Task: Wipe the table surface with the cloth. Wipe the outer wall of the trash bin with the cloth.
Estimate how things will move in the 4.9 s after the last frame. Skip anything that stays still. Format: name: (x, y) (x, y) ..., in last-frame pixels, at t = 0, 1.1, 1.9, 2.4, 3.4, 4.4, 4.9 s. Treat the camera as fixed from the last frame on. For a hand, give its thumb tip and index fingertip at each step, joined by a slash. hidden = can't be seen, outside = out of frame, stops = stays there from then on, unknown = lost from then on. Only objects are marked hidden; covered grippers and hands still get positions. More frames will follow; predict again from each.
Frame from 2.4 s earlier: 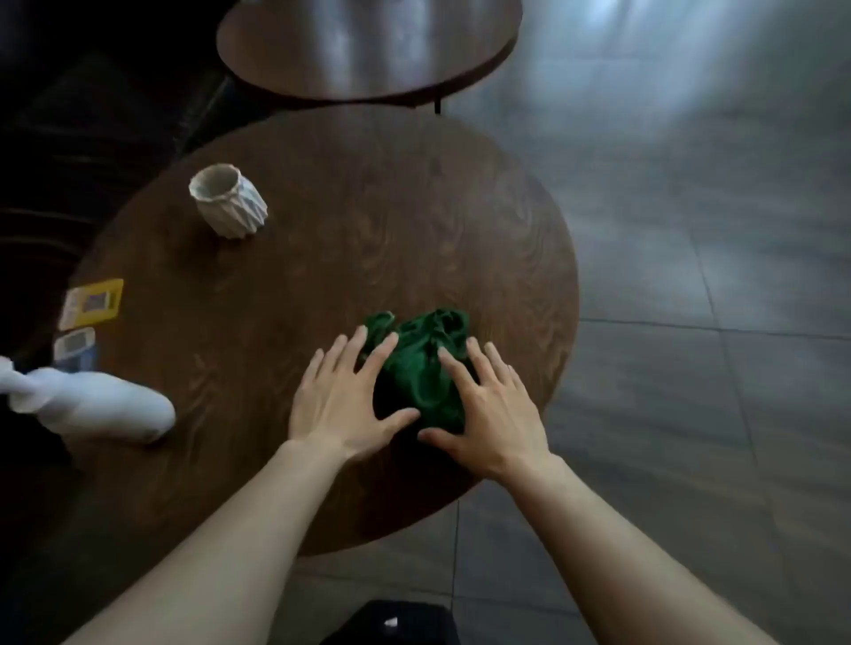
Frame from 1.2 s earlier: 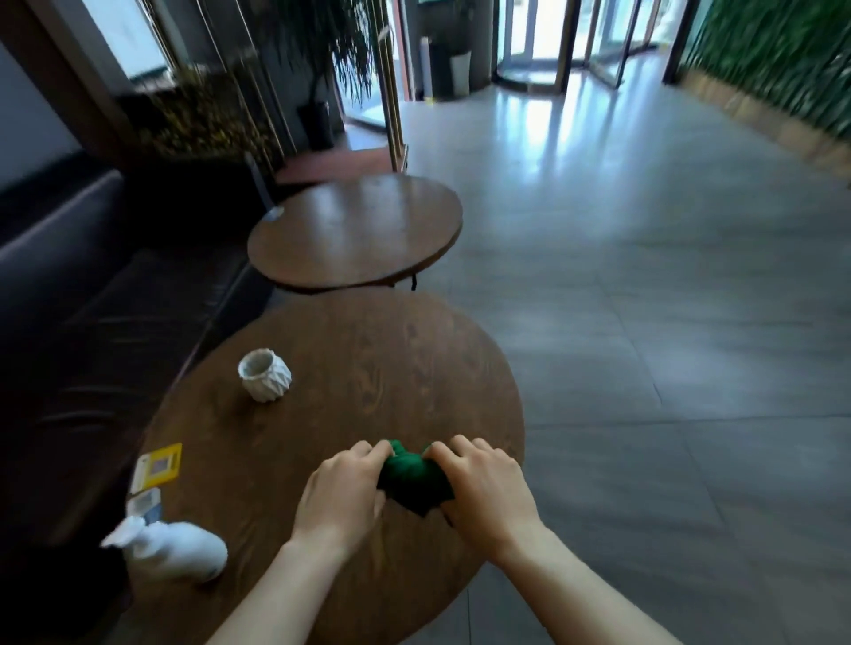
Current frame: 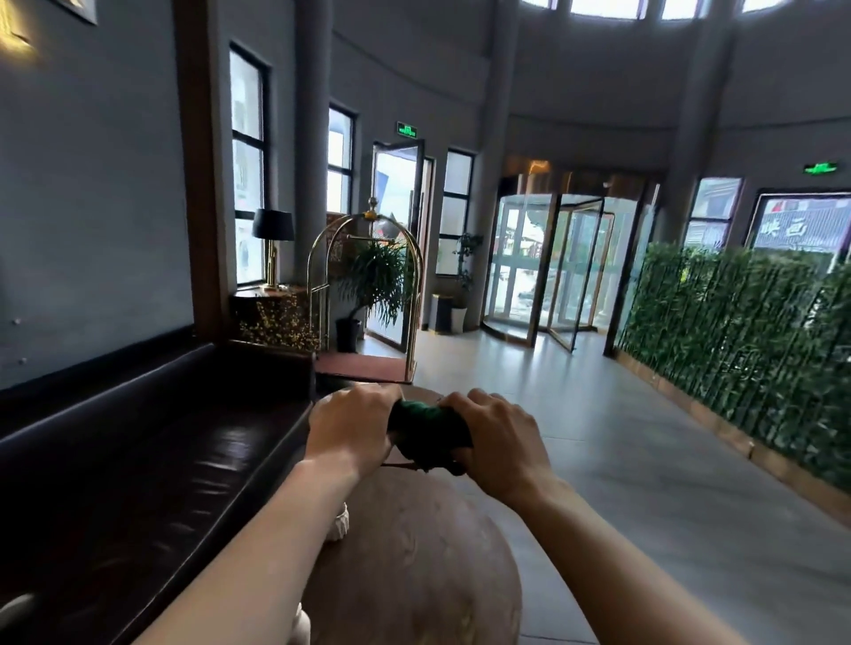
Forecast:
green cloth: (428, 434) (575, 615) outside outside outside outside outside
left hand: (399, 422)/(400, 399) (540, 597)/(530, 557) outside outside outside outside outside
right hand: (440, 445)/(439, 401) (601, 629)/(585, 560) outside outside outside outside outside

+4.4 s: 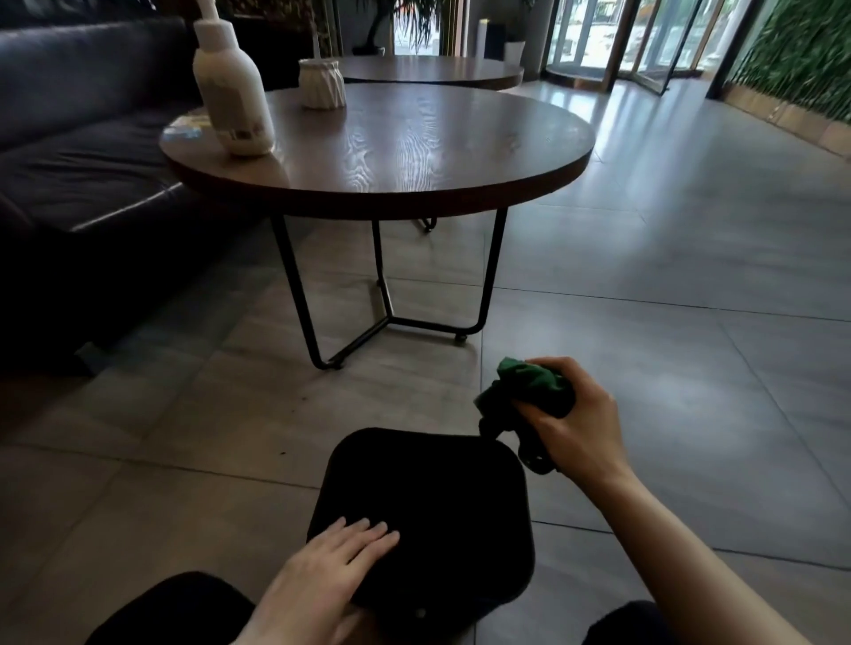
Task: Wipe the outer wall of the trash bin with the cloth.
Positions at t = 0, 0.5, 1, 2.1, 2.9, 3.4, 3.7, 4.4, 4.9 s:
green cloth: (527, 402) (549, 416) (493, 476) (463, 424) (457, 580) (458, 525) (482, 408) (479, 441) (486, 421)
black trash bin: (423, 532) (426, 500) (431, 494) (426, 499) (437, 506) (442, 491) stops
left hand: outside/(406, 575) (404, 479)/(411, 466) (408, 448)/(429, 395) (389, 446)/(432, 389) (399, 449)/(439, 395) (401, 447)/(444, 394) stops
right hand: (513, 402)/(525, 371) (531, 425)/(546, 388) (480, 492)/(488, 452) (430, 446)/(425, 422) (432, 612)/(421, 545) (428, 551)/(406, 529) (457, 426)/(454, 400) (446, 470)/(439, 457) (459, 446)/(450, 422)

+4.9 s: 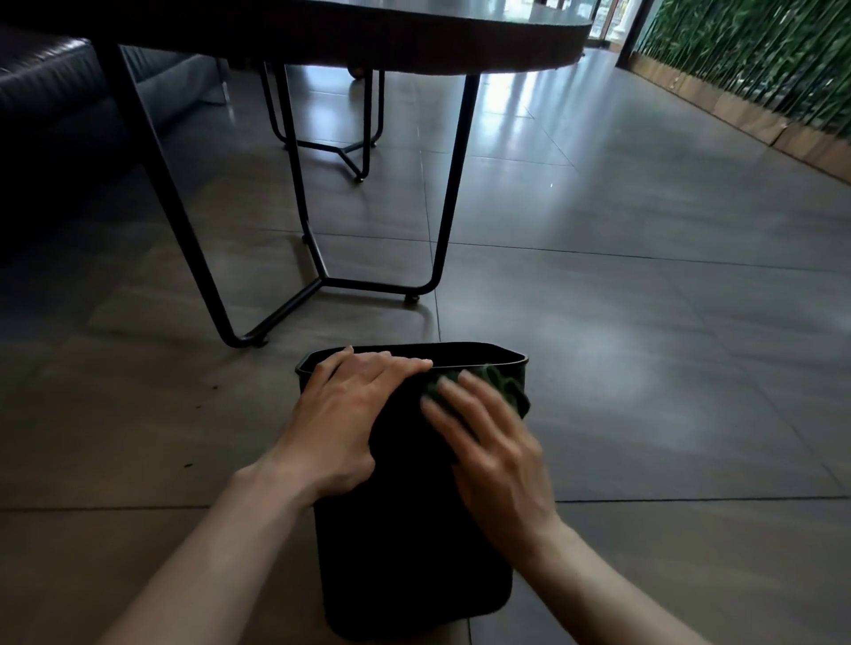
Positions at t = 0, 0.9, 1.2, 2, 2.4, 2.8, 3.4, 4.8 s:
green cloth: (487, 392) (469, 420) (469, 510) (582, 429) (565, 468) (548, 465) (382, 432) (387, 540)
black trash bin: (412, 489) (410, 488) (411, 487) (393, 512) (383, 511) (409, 512) (371, 507) (376, 487)
left hand: (372, 439)/(431, 357) (369, 440)/(429, 356) (370, 442)/(429, 357) (343, 445)/(376, 398) (319, 442)/(354, 395) (407, 428)/(438, 360) (354, 401)/(372, 339) (339, 371)/(363, 334)
right hand: (451, 430)/(435, 399) (454, 456)/(430, 428) (427, 549)/(403, 544) (550, 404)/(545, 360) (509, 424)/(497, 407) (432, 367)/(436, 360) (362, 475)/(384, 448) (382, 589)/(337, 572)

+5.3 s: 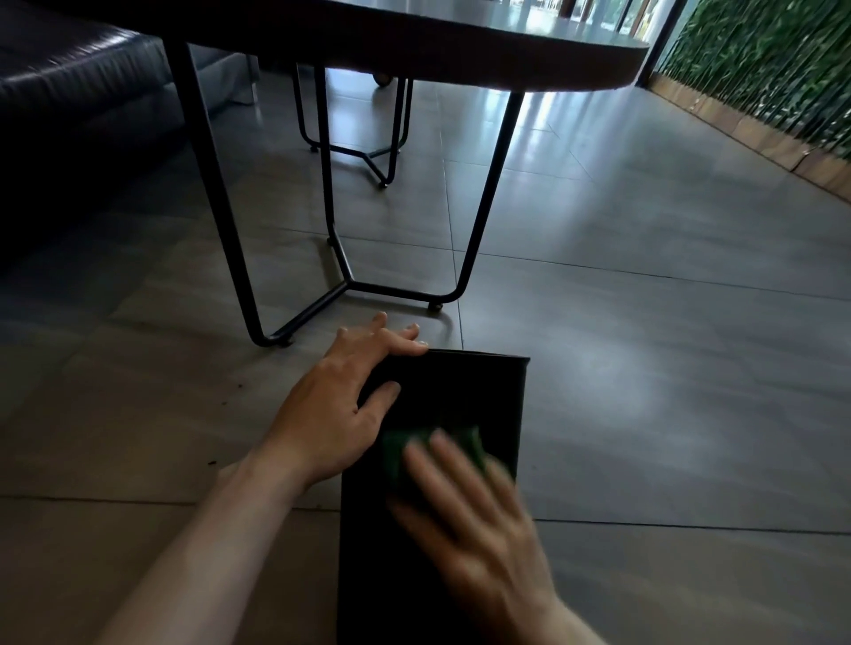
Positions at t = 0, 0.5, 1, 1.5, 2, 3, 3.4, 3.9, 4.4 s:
green cloth: (428, 455) (458, 404) (471, 377) (464, 384) (468, 392) (457, 443) (438, 589) (617, 464) (556, 466)
black trash bin: (425, 503) (422, 491) (424, 505) (423, 515) (425, 512) (434, 511) (437, 506) (420, 527) (379, 512)
left hand: (392, 384)/(423, 346) (386, 387)/(420, 346) (389, 393)/(422, 351) (393, 397)/(422, 357) (396, 403)/(423, 359) (399, 397)/(423, 358) (400, 389)/(422, 349) (389, 406)/(421, 377) (321, 378)/(356, 347)
right hand: (411, 523)/(390, 488) (443, 462)/(421, 430) (471, 431)/(450, 390) (475, 430)/(456, 391) (476, 438)/(460, 406) (460, 488)/(437, 469) (438, 630)/(417, 610) (582, 416)/(605, 413) (511, 417)/(509, 407)

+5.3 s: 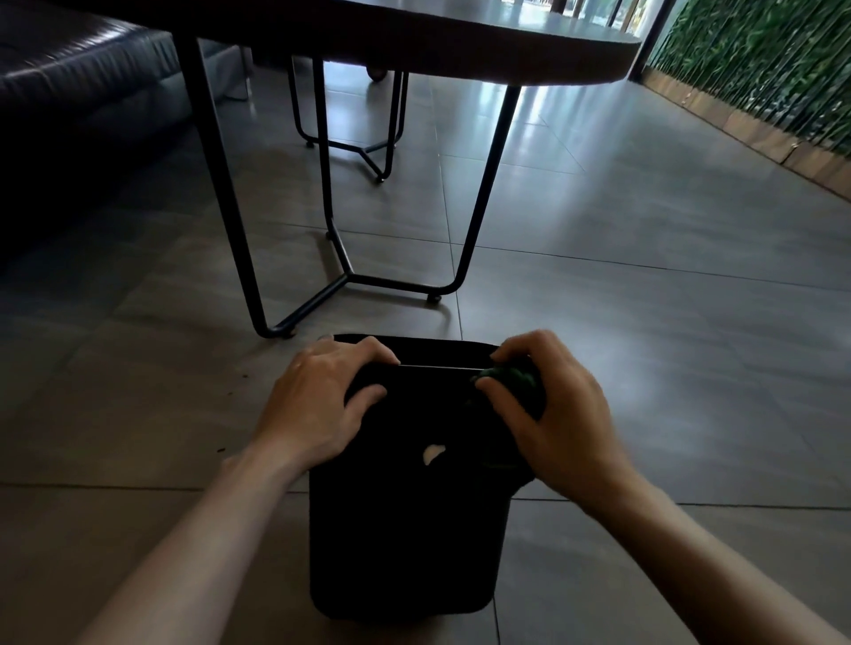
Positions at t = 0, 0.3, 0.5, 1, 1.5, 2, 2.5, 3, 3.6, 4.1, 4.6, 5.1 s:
green cloth: (512, 392) (436, 382) (433, 412) (478, 355) (482, 375) (467, 411) (424, 480) (421, 496) (441, 435) (427, 444) (452, 402) (474, 501)
black trash bin: (410, 479) (410, 479) (409, 479) (410, 479) (413, 481) (417, 479) (424, 476) (427, 473) (424, 471) (422, 467) (424, 469) (426, 474)
right hand: (484, 379)/(500, 360) (422, 431)/(429, 418) (393, 495)/(392, 441) (452, 400)/(447, 361) (451, 424)/(442, 392) (444, 475)/(431, 450) (407, 540)/(399, 529) (417, 555)/(411, 553) (436, 492)/(422, 479) (426, 494)/(396, 466) (440, 452)/(418, 418) (481, 531)/(453, 512)

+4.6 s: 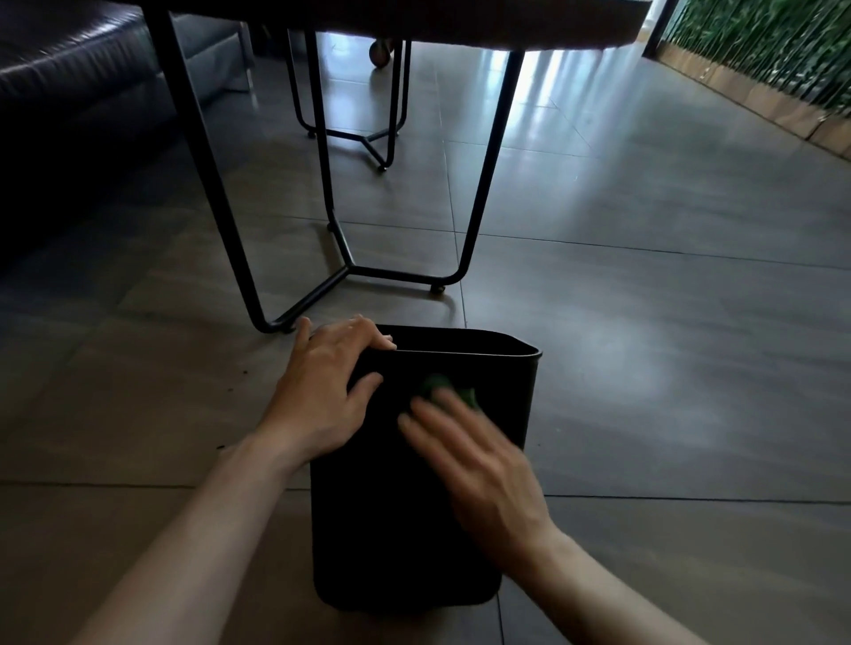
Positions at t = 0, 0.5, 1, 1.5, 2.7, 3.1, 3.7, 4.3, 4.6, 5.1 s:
green cloth: (447, 398) (471, 502) (637, 440) (601, 478) (452, 391) (452, 410) (487, 371) (502, 360) (476, 530) (481, 538)
black trash bin: (416, 469) (418, 474) (410, 489) (407, 489) (445, 480) (447, 481) (447, 483) (455, 479) stops
left hand: (375, 373)/(389, 350) (378, 376)/(389, 358) (347, 399)/(358, 382) (335, 389)/(341, 373) (407, 357)/(436, 318) (408, 362)/(438, 324) (412, 360)/(437, 322) (420, 363)/(447, 330) stops
right hand: (434, 450)/(410, 416) (478, 534)/(449, 514) (605, 387)/(621, 380) (542, 428)/(532, 411) (395, 490)/(402, 430) (432, 472)/(400, 448) (457, 432)/(439, 398) (471, 405)/(457, 359) (435, 585)/(386, 587) (442, 588)/(395, 586)

